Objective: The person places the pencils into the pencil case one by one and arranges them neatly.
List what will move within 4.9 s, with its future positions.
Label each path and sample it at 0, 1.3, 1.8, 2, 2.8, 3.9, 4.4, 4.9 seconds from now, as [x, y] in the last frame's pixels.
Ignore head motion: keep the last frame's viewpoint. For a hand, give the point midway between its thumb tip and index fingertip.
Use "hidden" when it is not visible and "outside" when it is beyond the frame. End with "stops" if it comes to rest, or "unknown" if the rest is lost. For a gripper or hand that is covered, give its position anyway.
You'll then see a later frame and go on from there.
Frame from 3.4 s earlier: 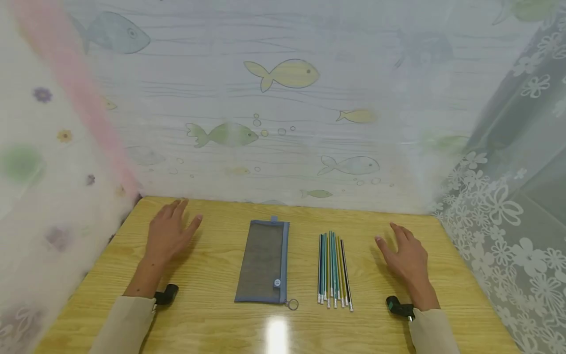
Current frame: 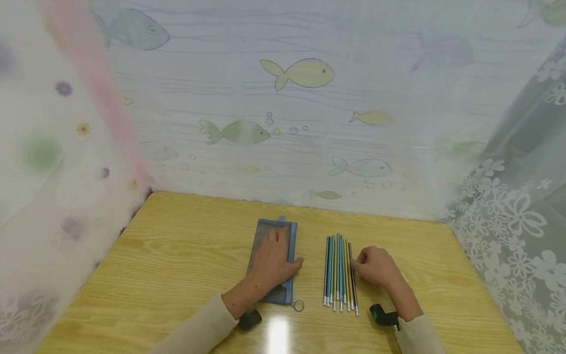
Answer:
blue mesh pencil case: [272, 262] [274, 270] [275, 270] [273, 270] [278, 271] stops
black pencil: [354, 278] [361, 285] [358, 279] [351, 276] [339, 274] [313, 267] [308, 265] [300, 267]
left hand: [292, 242] [289, 256] [287, 257] [287, 254] [291, 253] [294, 252] stops
right hand: [352, 266] [360, 280] [356, 273] [349, 271] [338, 267] [309, 259] [304, 256] [297, 253]

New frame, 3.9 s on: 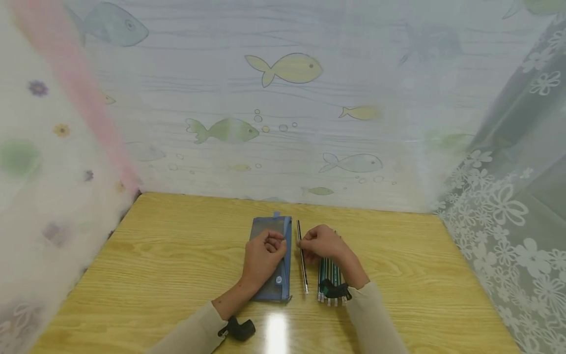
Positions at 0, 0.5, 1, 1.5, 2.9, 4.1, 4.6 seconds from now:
black pencil: [302, 256] [298, 254] [290, 256] [286, 257] hidden hidden hidden
right hand: [297, 247] [293, 245] [287, 242] [285, 242] [343, 243] [347, 259] [348, 259]

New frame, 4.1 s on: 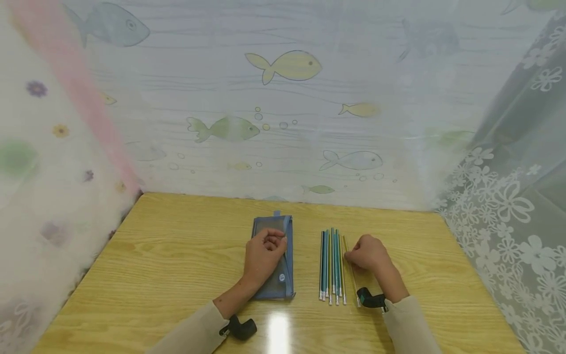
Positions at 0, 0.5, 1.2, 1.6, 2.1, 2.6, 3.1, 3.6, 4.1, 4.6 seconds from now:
yellow pencil: [351, 270] [353, 271] [353, 264] [343, 260] [330, 260] [318, 259] [308, 256] [298, 255] [293, 256] [288, 255]
right hand: [349, 259] [350, 259] [349, 252] [338, 248] [325, 248] [312, 245] [303, 244] [293, 240] [288, 238] [286, 237]

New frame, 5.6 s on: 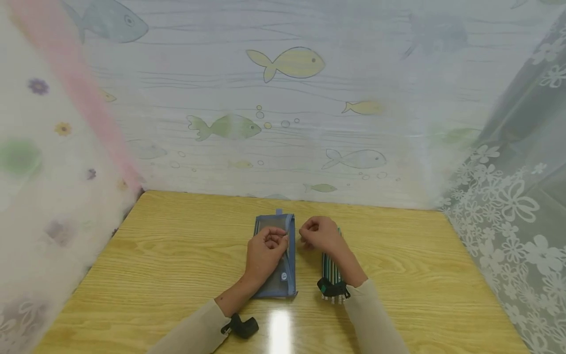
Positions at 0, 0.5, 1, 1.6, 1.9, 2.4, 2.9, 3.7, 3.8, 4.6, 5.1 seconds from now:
yellow pencil: [344, 268] [344, 268] [344, 268] [344, 268] [344, 268] [351, 267] [356, 268] [348, 265] [344, 263] [320, 263] [311, 261]
right hand: [299, 231] [320, 232] [338, 238] [345, 256] [344, 257] [348, 259] [355, 260] [346, 255] [341, 256] [315, 254] [306, 250]

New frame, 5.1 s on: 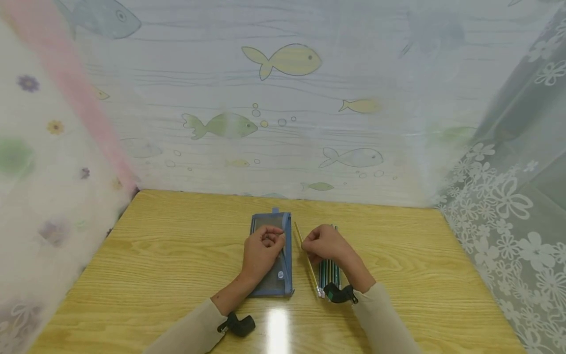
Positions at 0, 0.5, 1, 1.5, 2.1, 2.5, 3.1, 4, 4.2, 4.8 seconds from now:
yellow pencil: [308, 260] [299, 255] [292, 255] [288, 254] hidden hidden hidden hidden hidden hidden
teal pencil: [339, 261] [339, 261] [339, 261] [339, 261] [339, 261] [339, 261] [339, 261] [339, 261] [339, 261] [350, 263]
right hand: [303, 249] [296, 244] [288, 240] [285, 238] [290, 235] [299, 235] [321, 240] [338, 249] [339, 251] [349, 256]

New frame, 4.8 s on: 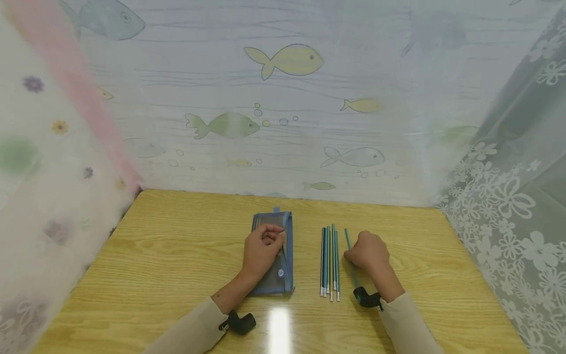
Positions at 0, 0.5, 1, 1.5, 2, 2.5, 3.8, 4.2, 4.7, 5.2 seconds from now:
teal pencil: [352, 263] [359, 264] [350, 262] [332, 259] [315, 255] [303, 251] [291, 253] [287, 252] [286, 253] hidden
right hand: [351, 255] [354, 255] [345, 254] [328, 251] [310, 247] [297, 242] [286, 236] [285, 237] [285, 236] [295, 234]

